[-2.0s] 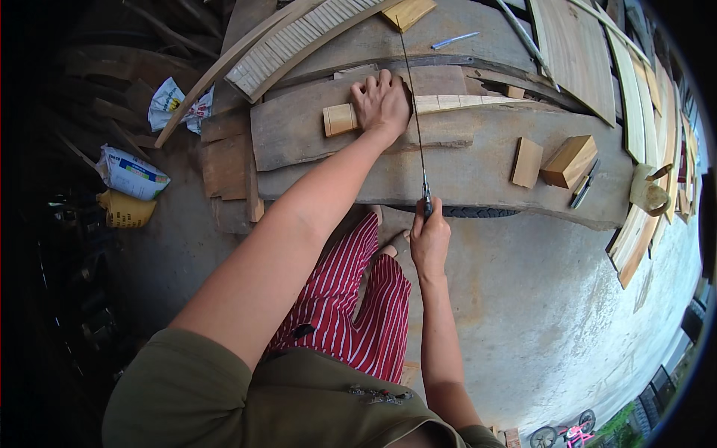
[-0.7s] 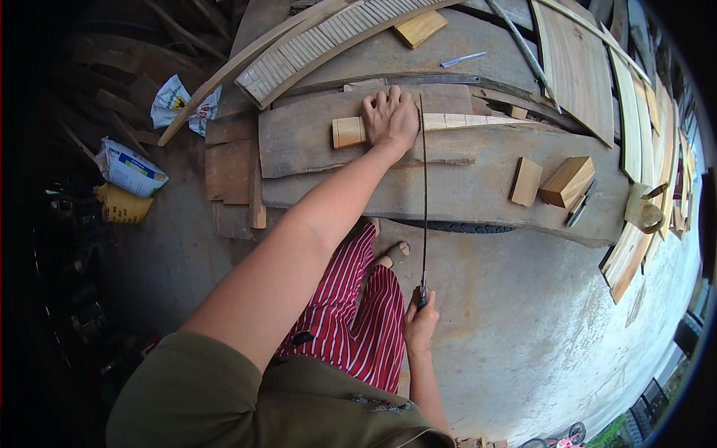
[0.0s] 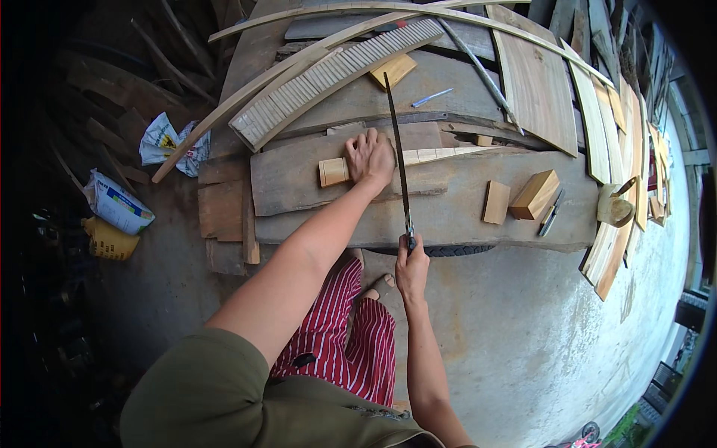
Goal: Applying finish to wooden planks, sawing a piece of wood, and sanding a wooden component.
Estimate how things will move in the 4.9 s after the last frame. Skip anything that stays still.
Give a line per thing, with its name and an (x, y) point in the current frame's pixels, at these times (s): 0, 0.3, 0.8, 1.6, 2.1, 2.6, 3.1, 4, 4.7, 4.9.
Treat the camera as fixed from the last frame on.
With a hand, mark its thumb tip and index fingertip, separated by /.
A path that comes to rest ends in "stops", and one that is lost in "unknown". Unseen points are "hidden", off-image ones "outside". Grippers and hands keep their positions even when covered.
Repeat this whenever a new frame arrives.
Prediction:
hand saw with black and silver handle: (401, 166) (457, 176) (437, 222) (407, 208) (405, 219) (402, 226) (481, 162) (476, 154) (463, 155) (463, 155)
tapered pale wood piece with cross marks: (397, 159) (398, 159) (381, 160) (382, 161) (383, 161) (383, 162) (379, 169) (330, 222) (317, 169) (320, 171)
left hand: (383, 144)/(381, 144) (391, 138)/(386, 140) (379, 169)/(376, 152) (386, 152)/(385, 147) (387, 152)/(387, 146) (390, 153)/(390, 146) (378, 176)/(383, 160) (331, 235)/(325, 219) (316, 181)/(312, 167) (318, 181)/(316, 168)
right hand: (404, 241)/(407, 243) (440, 258)/(438, 263) (424, 297)/(425, 301) (410, 281)/(415, 280) (406, 299)/(412, 298) (404, 302)/(408, 299) (473, 240)/(476, 239) (462, 212)/(470, 193) (441, 205)/(442, 183) (437, 209)/(437, 187)

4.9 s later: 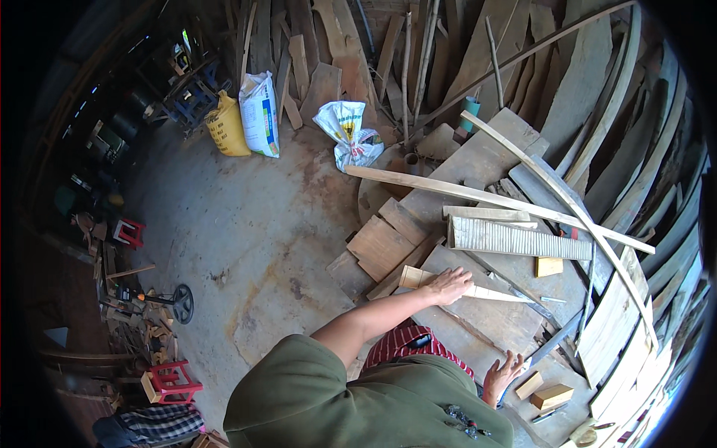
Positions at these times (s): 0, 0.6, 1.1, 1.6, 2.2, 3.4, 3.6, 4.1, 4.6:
tapered pale wood piece with cross marks: (466, 290) (460, 291) (481, 244) (474, 227) (481, 285) (470, 249) (461, 249) (486, 243) (495, 241)
wide ridged wooden board: (521, 241) (521, 241) (526, 243) (528, 246) (526, 262) (517, 265) stops
left hand: (459, 295)/(465, 286) (454, 298)/(463, 287) (474, 251)/(481, 235) (469, 239)/(469, 222) (458, 292)/(467, 278) (474, 256)/(472, 238) (462, 258)/(462, 239) (489, 251)/(493, 226) (462, 258)/(471, 231)
right hand: (499, 364)/(511, 352) (493, 365)/(503, 355) (496, 370)/(505, 362) (490, 376)/(498, 371) (491, 371)/(498, 365) (483, 391)/(490, 386) (483, 389)/(490, 384) (485, 382)/(491, 377) (487, 390)/(500, 388)

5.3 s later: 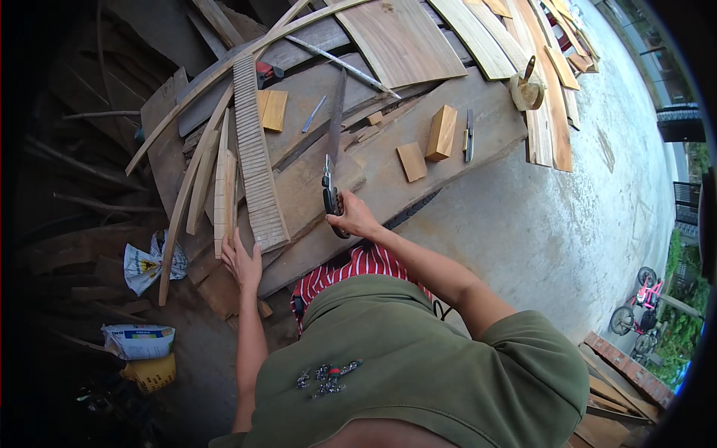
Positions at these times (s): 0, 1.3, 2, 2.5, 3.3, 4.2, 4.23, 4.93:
hand saw with black and silver handle: (332, 153) (311, 164) stops
brown wooden bar: (258, 302) (241, 280) (237, 278) (220, 260) (211, 226) stops
small metal utility knife: (468, 136) (495, 119) (297, 203) stops
left hand: (257, 246)/(235, 228) (283, 306)/(261, 305) (270, 308)/(261, 303) (245, 302)/(245, 284) (202, 219)/(203, 220) (220, 217)/(213, 215) (222, 217)/(216, 215) (223, 221)/(208, 219)
right hand: (332, 217)/(341, 203) (486, 126)/(490, 124) (301, 200)/(302, 189) (316, 205)/(316, 201) (362, 201)/(360, 198) (354, 210)/(353, 208) (354, 210)/(353, 208) (359, 216)/(358, 214)

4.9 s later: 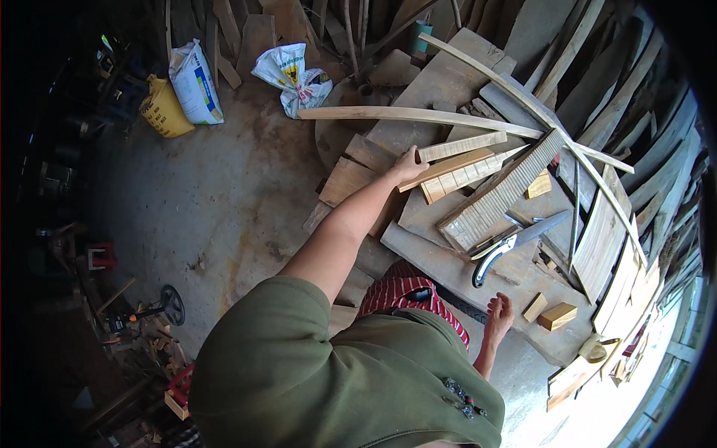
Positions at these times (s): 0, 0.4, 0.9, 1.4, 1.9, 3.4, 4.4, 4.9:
brown wooden bar: (446, 168) (447, 166) (443, 165) (441, 166) (441, 167) (467, 214) hidden hidden
left hand: (425, 165)/(416, 145) (423, 173)/(411, 163) (418, 183)/(412, 177) (413, 185)/(405, 176) (402, 185)/(397, 176) (447, 353)/(452, 346) outside outside
right hand: (499, 297)/(497, 294) (494, 302)/(492, 298) (477, 295)/(476, 292) (468, 297)/(469, 292) (442, 296)/(443, 290) (381, 436)/(383, 434) outside outside

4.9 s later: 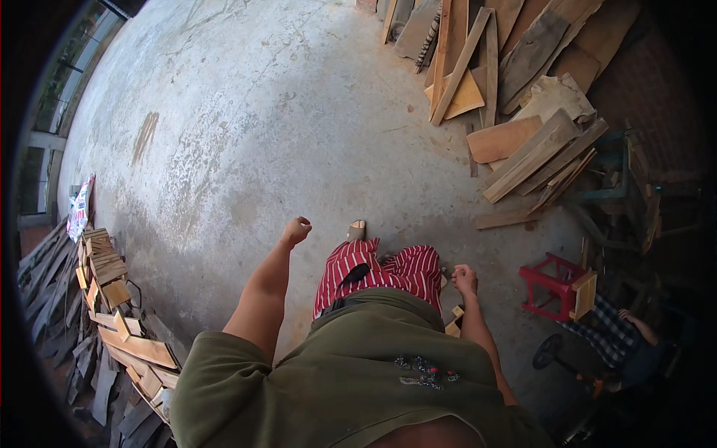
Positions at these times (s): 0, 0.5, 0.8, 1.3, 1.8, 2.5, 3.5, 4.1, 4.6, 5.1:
long dark-handled knife: hidden hidden hidden hidden hidden hidden (628, 205) (652, 223) hidden hidden
left hand: (310, 227)/(308, 224) (400, 179)/(394, 176) (438, 189)/(431, 187) (523, 137)/(519, 135) (515, 174)/(510, 171) (612, 196)/(609, 186) (617, 183)/(609, 177) (619, 187)/(617, 179) (624, 228)/(624, 219) (625, 231)/(626, 220)
right hand: (455, 271)/(452, 269) (514, 235)/(512, 234) (544, 239)/(541, 239) (568, 231)/(564, 231) (599, 218)/(598, 215) (617, 216)/(620, 209) (633, 226)/(635, 222) (648, 240)/(647, 240) (646, 240)/(647, 236) (652, 228)/(652, 224)

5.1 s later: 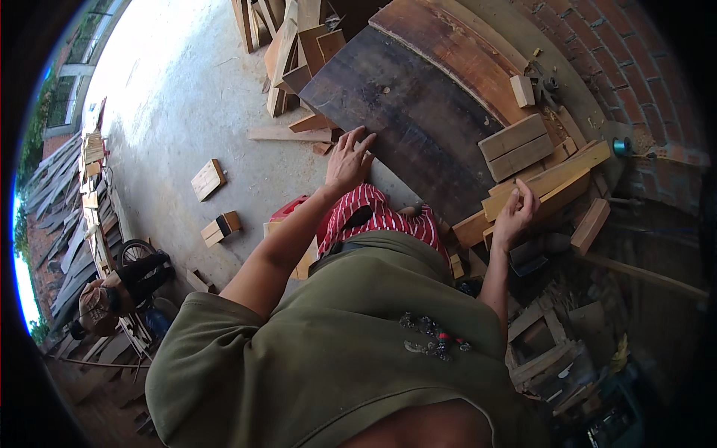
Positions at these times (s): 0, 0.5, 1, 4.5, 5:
left hand: (369, 154)/(369, 131) (302, 160)/(297, 146) (302, 143)/(302, 135) (293, 125)/(295, 127) (284, 129)/(288, 130)
right hand: (516, 190)/(520, 180) (384, 125)/(381, 116) (390, 130)/(391, 118) unknown

